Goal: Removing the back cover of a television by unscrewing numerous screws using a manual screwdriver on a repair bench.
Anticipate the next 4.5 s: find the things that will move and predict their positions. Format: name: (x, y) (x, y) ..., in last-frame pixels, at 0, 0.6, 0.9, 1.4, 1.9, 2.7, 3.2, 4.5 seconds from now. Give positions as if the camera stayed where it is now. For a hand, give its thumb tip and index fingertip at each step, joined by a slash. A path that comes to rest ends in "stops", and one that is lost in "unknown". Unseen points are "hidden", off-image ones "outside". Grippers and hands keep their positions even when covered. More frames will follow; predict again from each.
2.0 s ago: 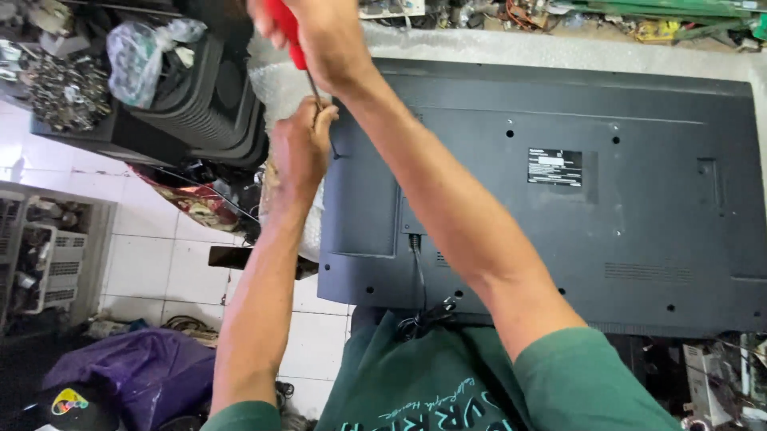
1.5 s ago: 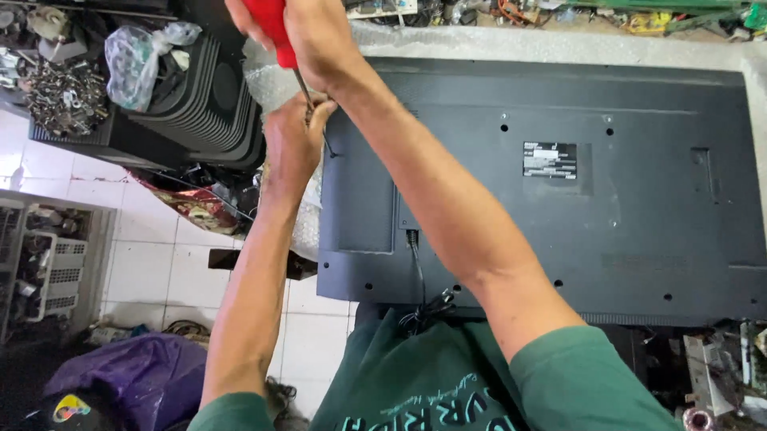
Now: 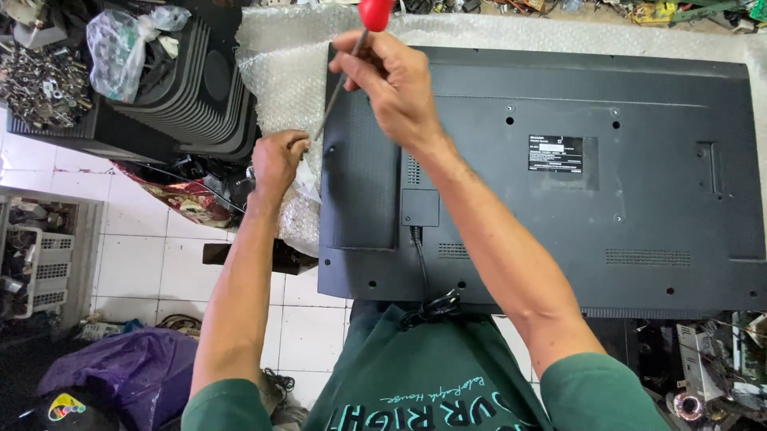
red-handled screwdriver: (372, 20) (519, 122) (519, 146) (505, 161) (497, 169) (452, 164) (481, 152) (673, 229)
left hand: (310, 142)/(308, 134) (369, 174)/(378, 161) (424, 210)/(435, 207) (424, 214)/(437, 215) (422, 214)/(434, 216) (424, 222)/(433, 191) (440, 217)/(433, 213) (356, 178)/(352, 176)
right hand: (343, 61)/(335, 47) (464, 165)/(453, 158) (469, 180)/(458, 171) (465, 191)/(458, 182) (459, 195)/(454, 187) (542, 166)/(483, 145) (680, 165)/(475, 150) (559, 228)/(551, 217)

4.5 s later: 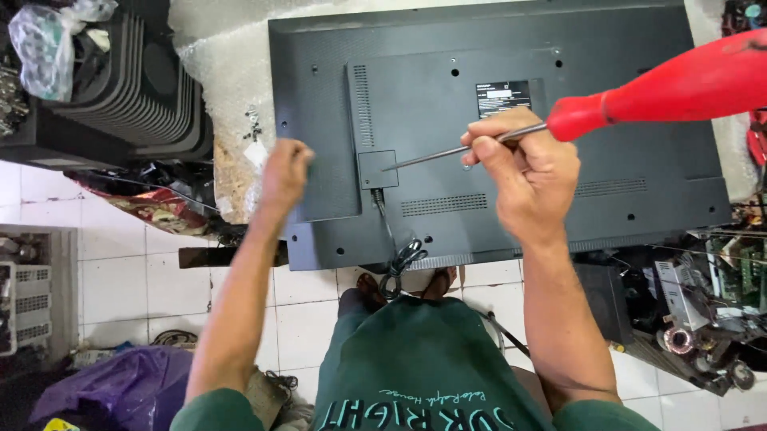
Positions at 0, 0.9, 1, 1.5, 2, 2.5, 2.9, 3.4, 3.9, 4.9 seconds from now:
red-handled screwdriver: (581, 115) (313, 204) (291, 209) (259, 217) (252, 223) (231, 225) (189, 230) (175, 256) (149, 242) (198, 219)
left hand: (311, 152)/(307, 152) (304, 250)/(307, 228) (302, 246)/(306, 233) (288, 243)/(277, 257) (286, 247)/(274, 264) (276, 248)/(271, 256) (279, 234)/(272, 248) (286, 246)/(295, 247) (287, 251)/(287, 245) (278, 253)/(275, 239)
right hand: (480, 138)/(473, 131) (301, 230)/(291, 232) (293, 236)/(281, 235) (269, 244)/(262, 241) (266, 245)/(264, 247) (163, 204)/(129, 188) (124, 189)/(95, 222) (128, 233)/(112, 274) (106, 280)/(97, 251) (229, 259)/(231, 253)

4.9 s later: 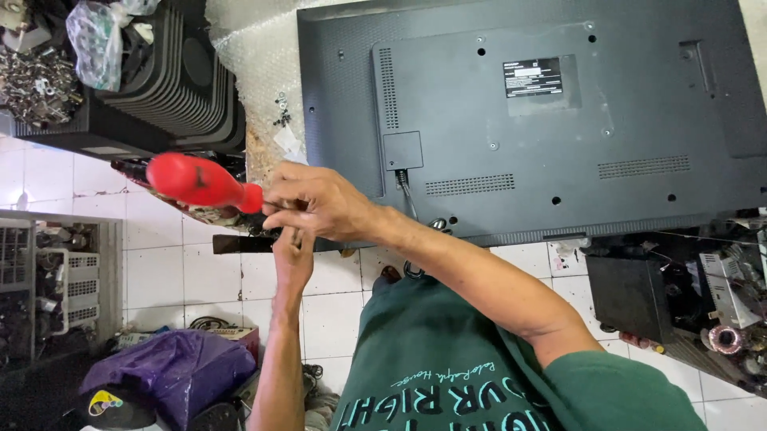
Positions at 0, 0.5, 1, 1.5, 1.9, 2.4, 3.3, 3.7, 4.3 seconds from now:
red-handled screwdriver: (234, 193) (248, 168) (314, 115) (456, 72) (444, 150) (402, 182) (341, 214) (339, 219) (324, 208)
left hand: (306, 234)/(303, 220) (324, 234)/(307, 212) (317, 206)/(312, 198) (291, 126)/(288, 117) (355, 215)/(362, 197) (369, 233)/(378, 229) (358, 238)/(359, 242) (359, 238)/(365, 234) (354, 242)/(349, 238)
right hand: (263, 221)/(265, 215) (277, 197)/(274, 206) (303, 163)/(290, 168) (400, 120)/(390, 115) (400, 192)/(391, 189) (382, 210)/(370, 209) (349, 227)/(344, 235) (350, 231)/(340, 231) (299, 238)/(274, 190)

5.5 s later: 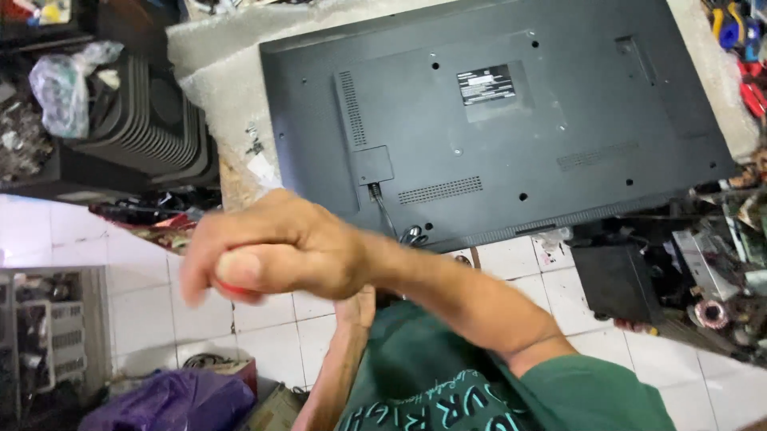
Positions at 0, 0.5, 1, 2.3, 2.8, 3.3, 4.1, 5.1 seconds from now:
red-handled screwdriver: (240, 291) (269, 221) (284, 230) (335, 203) (411, 168) (593, 147) (572, 202) (544, 197)
left hand: (341, 264)/(357, 249) (344, 272)/(358, 284) (337, 251)/(336, 257) (324, 252)/(324, 236) (341, 242)/(339, 234) (258, 152)/(256, 150) (378, 209)/(382, 203) (359, 267)/(326, 257)
right hand: (230, 269)/(191, 298) (259, 255)/(227, 219) (308, 246)/(310, 248) (327, 233)/(322, 241) (348, 216)/(338, 212) (465, 176)/(461, 165) (481, 210)/(475, 201) (576, 196)/(536, 176)

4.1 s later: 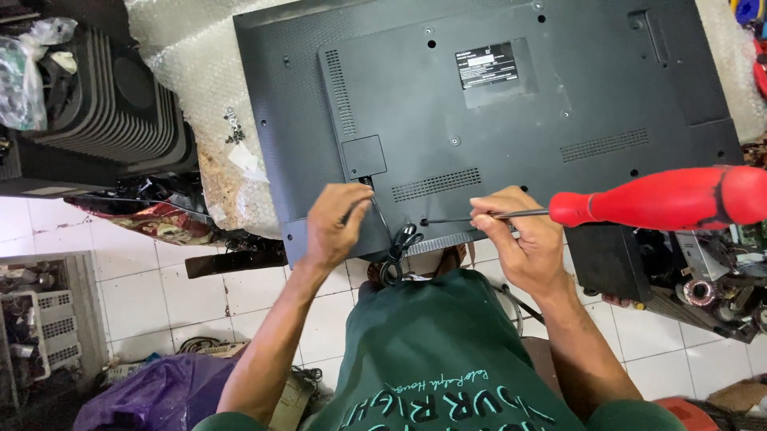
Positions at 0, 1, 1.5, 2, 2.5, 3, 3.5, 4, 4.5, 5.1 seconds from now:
red-handled screwdriver: (578, 208) (563, 251) (561, 266) (602, 259) (574, 245) (494, 194) (575, 185) (667, 184) (611, 159) (614, 142)
small black screw: hidden hidden hidden hidden hidden hidden (435, 223) (381, 184) (382, 179) (391, 174)
left hand: (368, 203)/(372, 197) (349, 268)/(313, 260) (359, 257)/(361, 259) (360, 256)/(378, 253) (368, 253)/(366, 255) (448, 219)/(427, 229) (409, 218)/(416, 197) (371, 181)/(375, 174) (375, 188)/(374, 172) (389, 179)/(386, 171)
right hand: (478, 214)/(473, 204) (605, 257)/(553, 221) (703, 342)/(548, 235) (690, 195)/(551, 279) (646, 253)/(585, 206) (442, 211)/(448, 201) (505, 203)/(495, 187) (547, 184)/(547, 163) (526, 165)/(524, 151) (531, 149)/(531, 136)

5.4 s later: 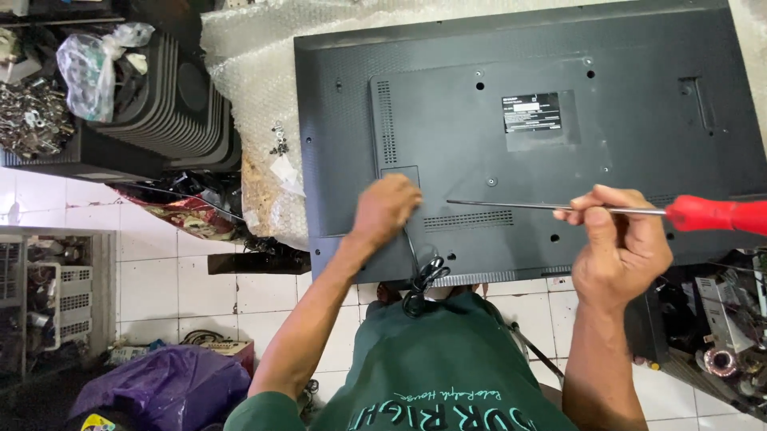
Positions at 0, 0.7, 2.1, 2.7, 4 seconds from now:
red-handled screwdriver: (689, 213) (678, 214) outside outside (763, 292)
small square black plastic cover: (400, 175) (400, 175) (260, 97) (270, 98) (270, 98)
left hand: (418, 199)/(419, 197) (398, 206)/(396, 166) (277, 104)/(268, 102) (498, 272)/(502, 258) (518, 250)/(527, 239)
right hand: (596, 203)/(599, 192) (588, 207)/(591, 193) (724, 305)/(730, 292) (747, 284)/(752, 274) (692, 261)/(671, 252)

